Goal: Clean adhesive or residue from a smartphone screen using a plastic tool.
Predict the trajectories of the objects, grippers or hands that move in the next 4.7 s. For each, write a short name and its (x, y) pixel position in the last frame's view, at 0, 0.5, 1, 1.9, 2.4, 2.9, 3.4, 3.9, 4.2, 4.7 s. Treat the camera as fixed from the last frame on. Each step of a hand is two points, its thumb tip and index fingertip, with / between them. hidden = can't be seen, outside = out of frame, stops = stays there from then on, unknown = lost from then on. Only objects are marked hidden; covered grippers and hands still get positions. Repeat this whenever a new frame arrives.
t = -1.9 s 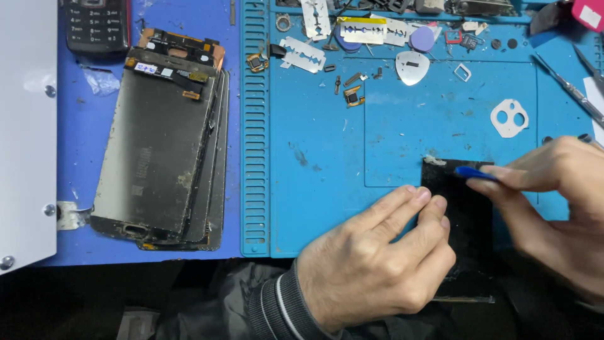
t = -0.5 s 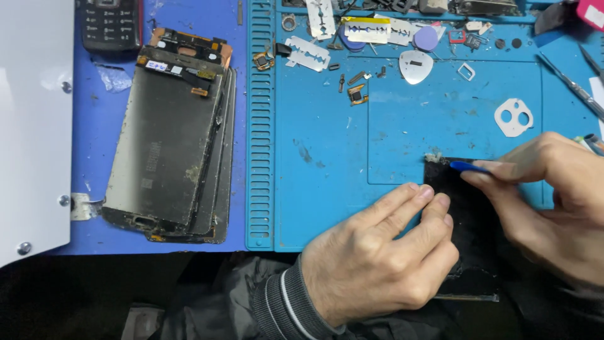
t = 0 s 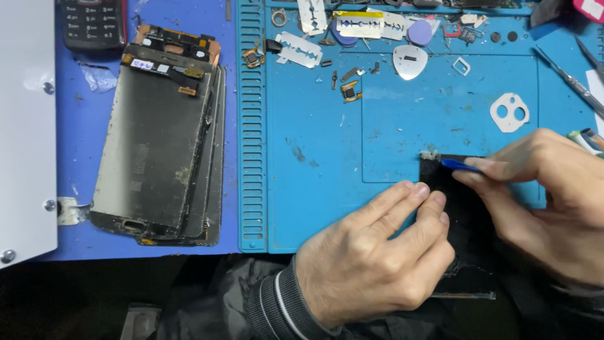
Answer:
blue plastic pry pick: (459, 165) (458, 161) (453, 162) (463, 168) (460, 169) (447, 158) (452, 165) (443, 159) (445, 161) (434, 153)
right hand: (468, 180)/(491, 177) (469, 174)/(498, 176) (472, 177)/(486, 172) (471, 180)/(487, 175) (470, 185)/(488, 181) (462, 174)/(478, 170) (470, 184)/(479, 176) (459, 174)/(473, 174) (463, 175)/(475, 174) (447, 164)/(468, 166)

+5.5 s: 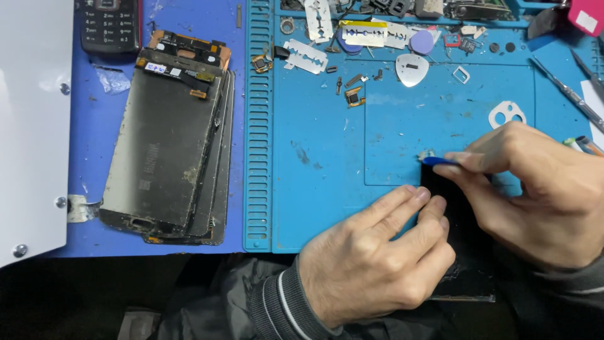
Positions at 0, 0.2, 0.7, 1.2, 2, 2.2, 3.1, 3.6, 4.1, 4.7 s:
blue plastic pry pick: (439, 161) (449, 163) (453, 169) (452, 168) (453, 173) (447, 166) (449, 163) (473, 168) (532, 162) (524, 187)
clump of grey adhesive residue: (426, 155) (431, 156) (436, 159) (433, 159) (436, 156) (436, 156) (434, 151) (457, 155) (506, 147) (521, 163)
left hand: (437, 242)/(436, 235) (438, 242)/(436, 233) (440, 242)/(438, 236) (438, 243)/(438, 234) (440, 242)/(439, 236) (440, 246)/(440, 236) (436, 238)/(435, 232) (436, 232)/(437, 230) (439, 243)/(459, 213) (506, 219)/(508, 216)
right hand: (455, 175)/(470, 177) (458, 175)/(478, 178) (457, 177)/(476, 176) (460, 179)/(482, 179) (463, 183)/(477, 184) (457, 181)/(478, 182) (453, 167)/(472, 169) (482, 182)/(509, 177) (523, 189)/(564, 153) (521, 209)/(551, 190)

